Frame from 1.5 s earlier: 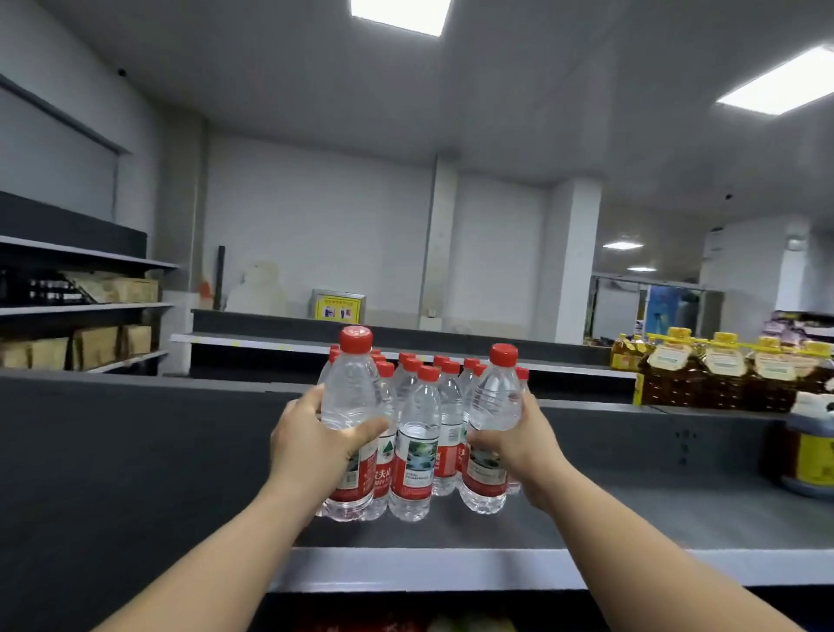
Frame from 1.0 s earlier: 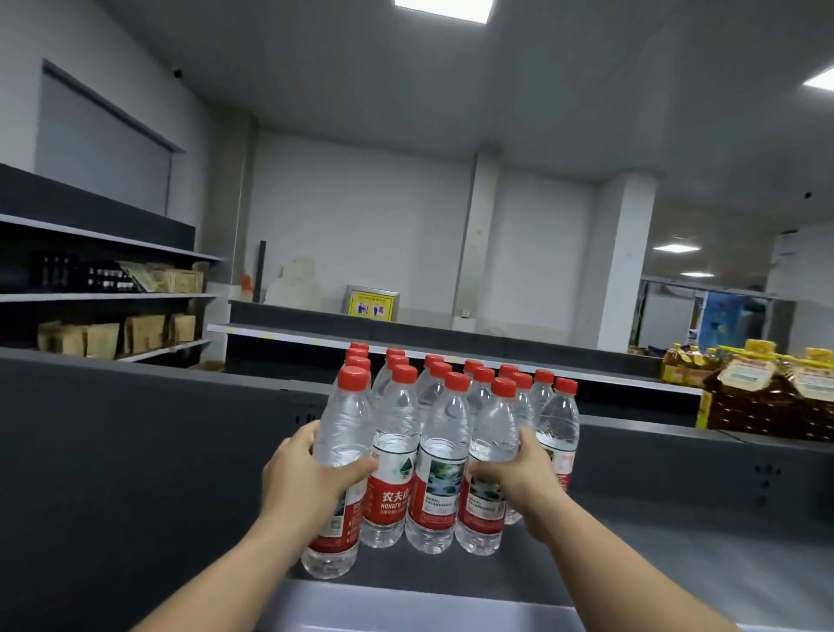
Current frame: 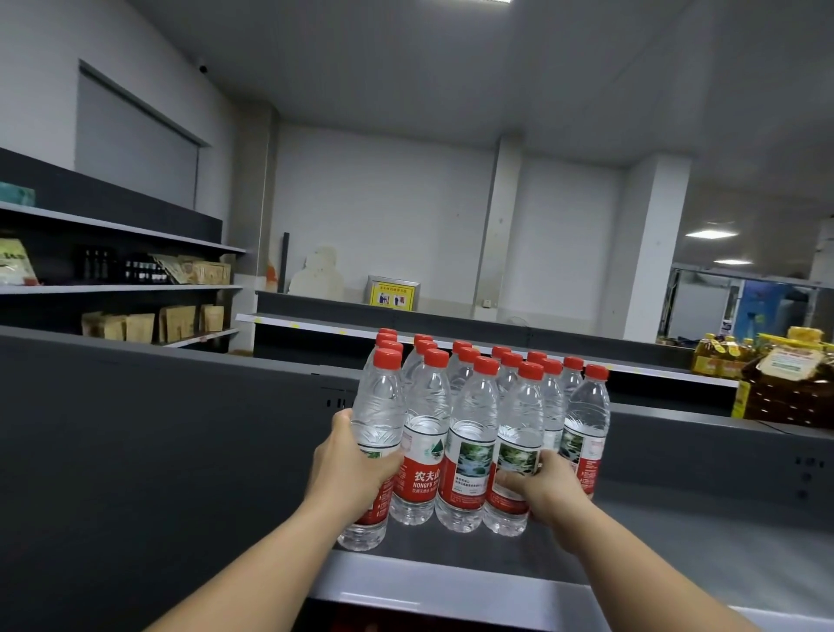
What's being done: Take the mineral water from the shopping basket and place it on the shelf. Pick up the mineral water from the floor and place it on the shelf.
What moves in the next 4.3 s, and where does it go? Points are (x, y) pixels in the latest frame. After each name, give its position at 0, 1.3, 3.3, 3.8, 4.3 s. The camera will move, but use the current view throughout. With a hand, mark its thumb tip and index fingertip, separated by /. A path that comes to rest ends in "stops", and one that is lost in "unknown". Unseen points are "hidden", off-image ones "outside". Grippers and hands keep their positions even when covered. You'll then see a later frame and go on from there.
red-capped water bottle: (374, 450) hidden (375, 428) stops
left hand: (407, 450)/(370, 417) outside unknown
right hand: (492, 480)/(504, 467) outside unknown

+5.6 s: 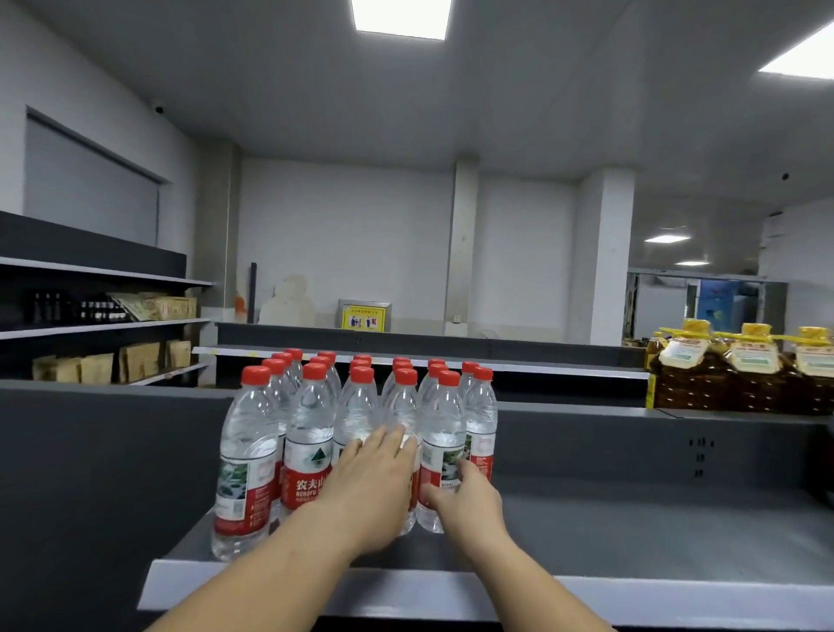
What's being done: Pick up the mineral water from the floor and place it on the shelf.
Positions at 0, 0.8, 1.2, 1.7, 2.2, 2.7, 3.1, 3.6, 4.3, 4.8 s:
red-capped water bottle: hidden outside outside outside outside outside outside outside outside (435, 507)
red-capped water bottle: hidden outside outside outside outside outside outside outside outside (606, 490)
left hand: (402, 481)/(415, 421) outside outside outside outside outside outside outside (587, 608)/(559, 601) (490, 394)/(460, 382)
right hand: (420, 489)/(440, 465) outside outside outside outside outside outside outside (659, 592)/(636, 524) (602, 362)/(596, 332)

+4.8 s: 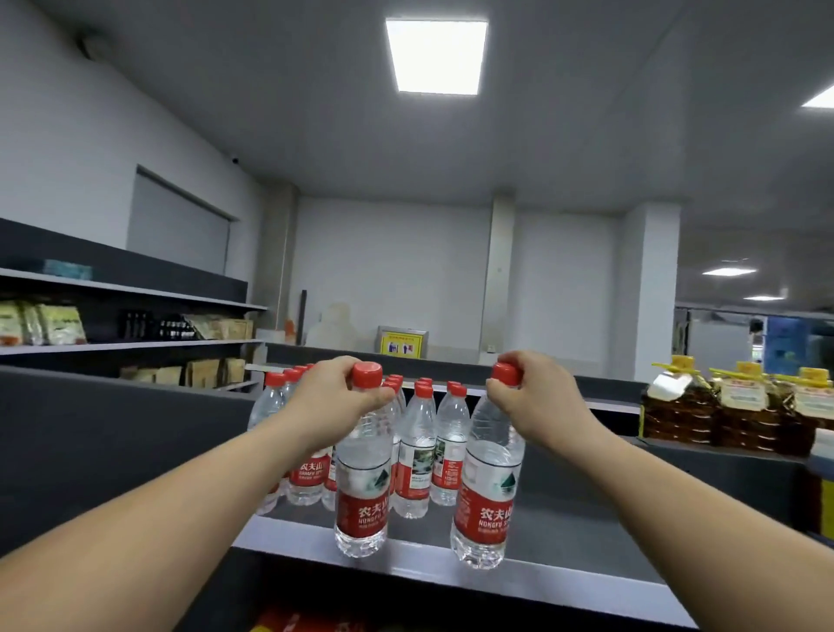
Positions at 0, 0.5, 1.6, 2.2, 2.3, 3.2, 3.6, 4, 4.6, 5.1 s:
red-capped water bottle: (365, 463) (328, 433) (302, 455) stops
red-capped water bottle: (490, 466) (456, 448) (452, 457) stops
left hand: (398, 389)/(384, 382) (356, 380)/(341, 380) (330, 393)/(316, 378) (340, 402)/(315, 365) (348, 408)/(324, 370) outside outside outside outside outside
right hand: (488, 376)/(495, 356) (455, 389)/(466, 373) (448, 398)/(457, 388) (451, 415)/(467, 404) (453, 425)/(469, 410) outside outside outside outside outside

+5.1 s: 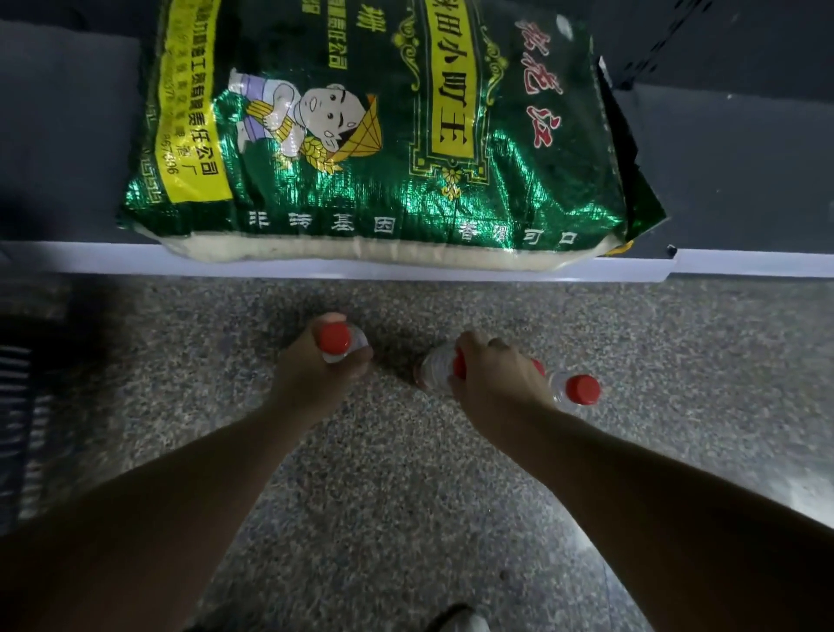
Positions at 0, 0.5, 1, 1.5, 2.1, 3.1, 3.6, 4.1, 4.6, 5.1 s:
red-capped water bottle: (440, 367) (597, 122) hidden hidden hidden hidden hidden hidden hidden hidden
left hand: (367, 353)/(346, 321) outside unknown

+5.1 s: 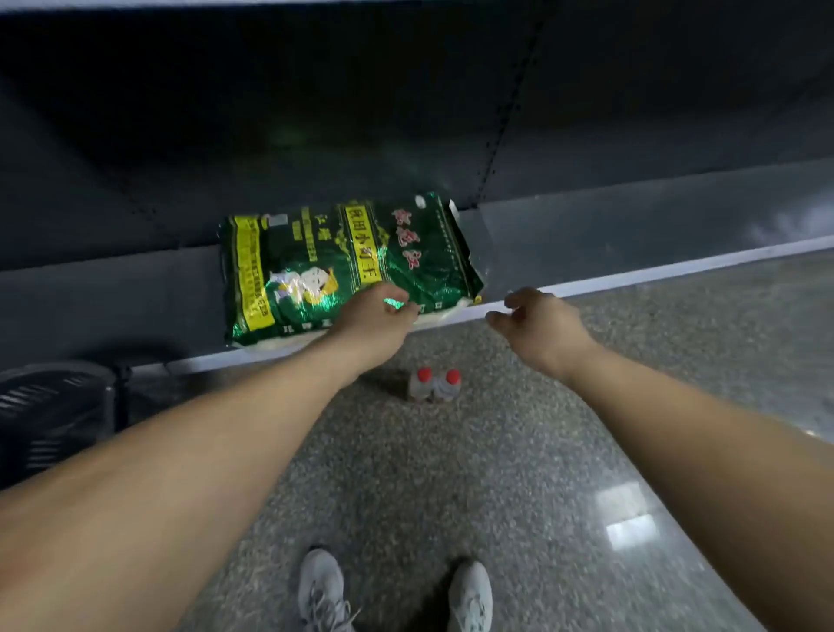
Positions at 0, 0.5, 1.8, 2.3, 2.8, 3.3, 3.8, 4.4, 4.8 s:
red-capped water bottle: (421, 383) (421, 383) (484, 88) hidden hidden hidden hidden hidden hidden
red-capped water bottle: (447, 384) (447, 384) (628, 52) hidden hidden hidden hidden hidden hidden
left hand: (416, 299)/(411, 294) (433, 378)/(427, 374) (488, 91)/(491, 48) unknown
right hand: (488, 312)/(503, 310) (461, 373)/(473, 368) (608, 35)/(624, 28) unknown

